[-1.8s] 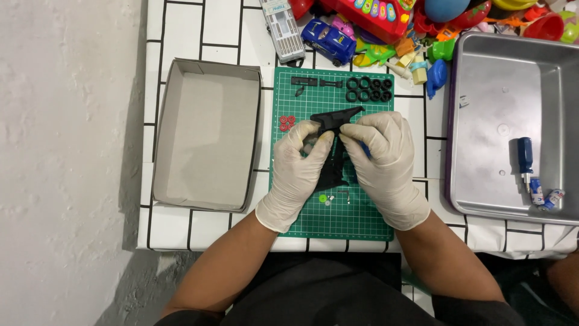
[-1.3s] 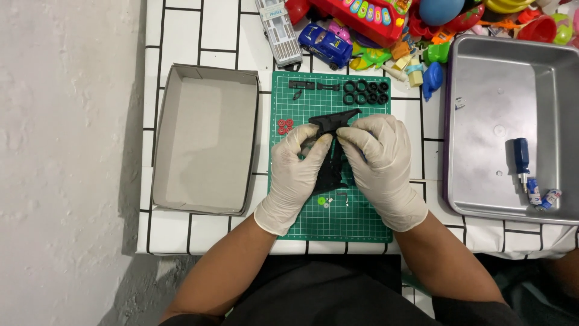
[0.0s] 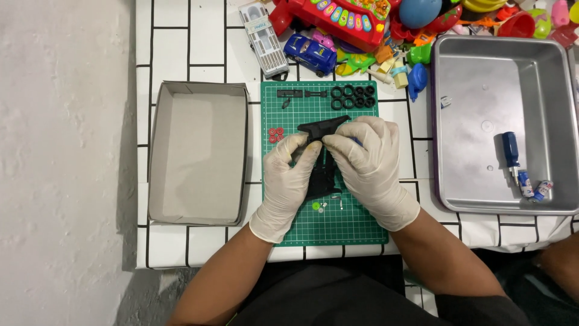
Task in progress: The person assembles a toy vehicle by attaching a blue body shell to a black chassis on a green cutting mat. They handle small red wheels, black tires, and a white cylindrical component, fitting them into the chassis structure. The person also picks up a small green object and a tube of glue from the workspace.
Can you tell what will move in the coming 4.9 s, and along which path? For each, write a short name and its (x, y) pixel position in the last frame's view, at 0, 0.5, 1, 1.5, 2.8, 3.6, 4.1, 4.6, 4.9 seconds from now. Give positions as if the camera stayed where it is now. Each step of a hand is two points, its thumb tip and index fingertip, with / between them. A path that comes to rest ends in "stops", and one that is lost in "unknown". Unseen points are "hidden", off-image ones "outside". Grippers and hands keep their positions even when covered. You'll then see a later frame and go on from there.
left hand: (319, 142)/(317, 143) (315, 139)/(316, 142) (315, 142)/(316, 145) (314, 140)/(313, 141) (316, 142)/(319, 134) (315, 142)/(316, 139) (314, 141)/(315, 134) (308, 141)/(311, 130) (311, 143)/(313, 136)
right hand: (330, 136)/(326, 134) (327, 140)/(329, 139) (328, 139)/(332, 132) (321, 144)/(330, 137) (319, 151)/(323, 142) (325, 149)/(332, 105) (327, 146)/(326, 114) stops

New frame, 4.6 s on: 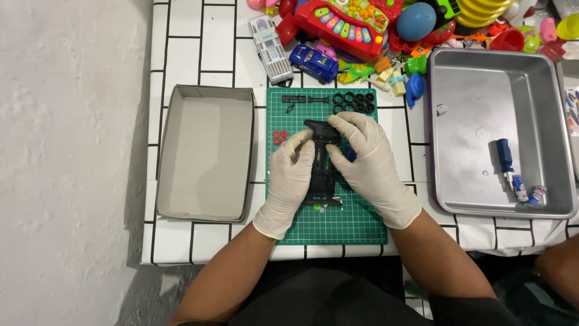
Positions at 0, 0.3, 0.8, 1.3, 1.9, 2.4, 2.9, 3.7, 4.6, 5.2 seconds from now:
small black gear cover: (294, 99) (294, 99) (294, 99) (294, 99) (294, 99) (294, 99) (294, 99) (301, 98) (334, 112) (333, 116)
left hand: (311, 142)/(313, 133) (313, 145)/(316, 139) (314, 148)/(308, 130) (316, 154)/(309, 128) (314, 158)/(309, 132) (334, 144)/(322, 114) (348, 146)/(348, 128) (291, 89)/(293, 96) (334, 109)/(335, 101) (323, 115)/(327, 104)
right hand: (329, 144)/(330, 115) (328, 147)/(327, 117) (331, 136)/(327, 110) (327, 138)/(322, 115) (325, 143)/(320, 118) (349, 124)/(340, 126) (350, 142)/(331, 137) (380, 105)/(372, 94) (332, 150)/(349, 110) (336, 129)/(341, 113)

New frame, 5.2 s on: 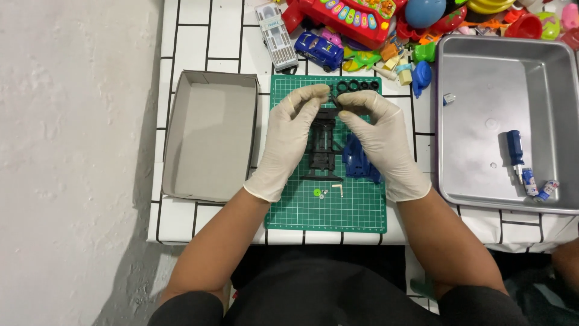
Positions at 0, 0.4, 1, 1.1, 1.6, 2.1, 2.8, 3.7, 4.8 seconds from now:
black toy car chassis: (323, 144) (323, 144) (317, 138) (318, 137) (318, 138) (318, 139) (321, 139) (313, 123) (316, 116)
small black gear cover: (332, 99) (323, 113) (322, 115) (322, 115) (322, 116) (322, 116) (322, 116) (322, 100) (326, 109)
left hand: (322, 98)/(326, 87) (314, 117)/(317, 109) (315, 121)/(318, 112) (315, 121)/(318, 111) (315, 121)/(318, 113) (319, 119)/(318, 111) (319, 119)/(315, 111) (310, 107)/(307, 100) (327, 124)/(309, 109)
right hand: (335, 113)/(341, 97) (334, 124)/(331, 112) (333, 123)/(329, 114) (332, 124)/(329, 115) (332, 124)/(328, 116) (333, 123)/(328, 115) (333, 122)/(329, 117) (333, 112)/(337, 95) (334, 115)/(347, 102)

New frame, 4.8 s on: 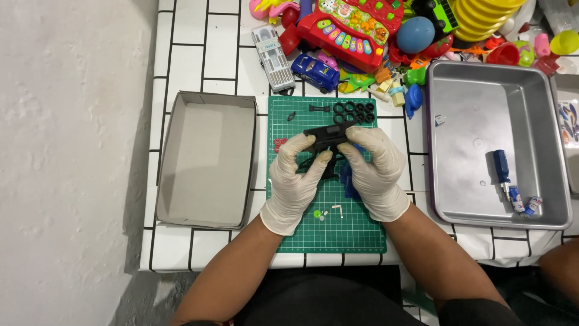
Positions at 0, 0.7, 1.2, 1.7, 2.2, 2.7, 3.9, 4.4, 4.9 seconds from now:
black toy car chassis: (329, 154) (331, 156) (340, 158) (341, 160) (333, 155) (329, 154) (327, 158) (323, 159) (323, 162)
small black gear cover: (329, 137) (332, 142) (341, 156) (341, 157) (334, 144) (330, 140) (327, 133) hidden hidden
left hand: (329, 151)/(312, 137) (326, 152)/(315, 142) (333, 161)/(325, 157) (333, 163)/(324, 156) (325, 152)/(316, 144) (320, 145)/(316, 129) (319, 138)/(317, 131) (313, 136)/(311, 127) (318, 137)/(316, 129)
right hand: (335, 141)/(349, 130) (339, 143)/(351, 138) (346, 158)/(355, 155) (346, 159)/(358, 156) (345, 149)/(362, 139) (339, 145)/(347, 134) (334, 140)/(339, 132) (336, 137)/(366, 93) (328, 152)/(325, 119)

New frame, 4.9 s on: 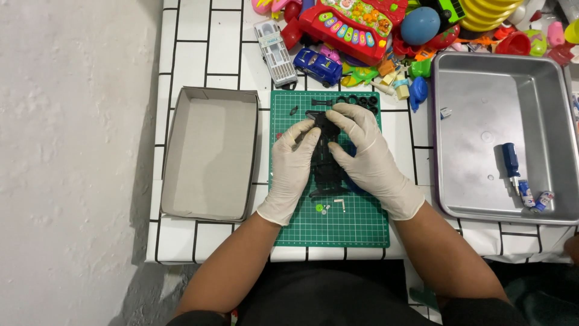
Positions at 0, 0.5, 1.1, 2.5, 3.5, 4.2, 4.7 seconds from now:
left hand: (320, 129)/(318, 121) (324, 131)/(323, 122) (322, 131)/(321, 125) (314, 133)/(319, 126) (259, 154)/(260, 113) (269, 145)/(273, 114) (276, 142)/(282, 116)
right hand: (330, 144)/(327, 111) (335, 138)/(329, 110) (334, 139)/(329, 114) (338, 140)/(334, 117) (332, 138)/(326, 118) (330, 142)/(323, 123) (355, 111)/(355, 113)

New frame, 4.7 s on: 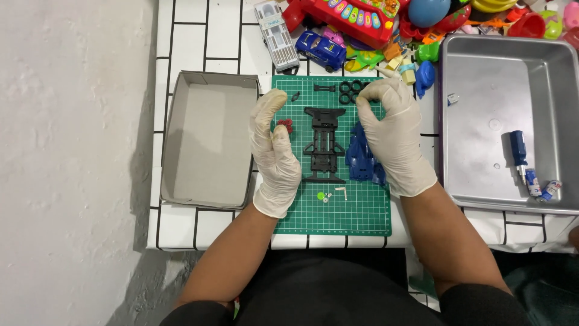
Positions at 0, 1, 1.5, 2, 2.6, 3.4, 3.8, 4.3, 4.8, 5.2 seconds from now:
L-shaped metal contact strip: (344, 190) (344, 190) (344, 190) (344, 190) (344, 190) (344, 190) (346, 193) (346, 207) hidden hidden
left hand: (277, 125)/(283, 98) (281, 148)/(255, 90) (290, 167)/(252, 104) (292, 144)/(306, 132) (291, 138)/(308, 132) (337, 190)/(340, 185) (339, 193)/(341, 189) (340, 206)/(346, 204) (325, 179)/(314, 138) (326, 178)/(315, 138)
right hand: (359, 95)/(359, 96) (415, 86)/(413, 111) (387, 87)/(400, 115) (395, 89)/(404, 116) (353, 185)/(351, 176) (349, 206)/(348, 190) (350, 209)/(355, 185) (344, 208)/(348, 201) (342, 164)/(342, 157) (333, 156)/(332, 156)

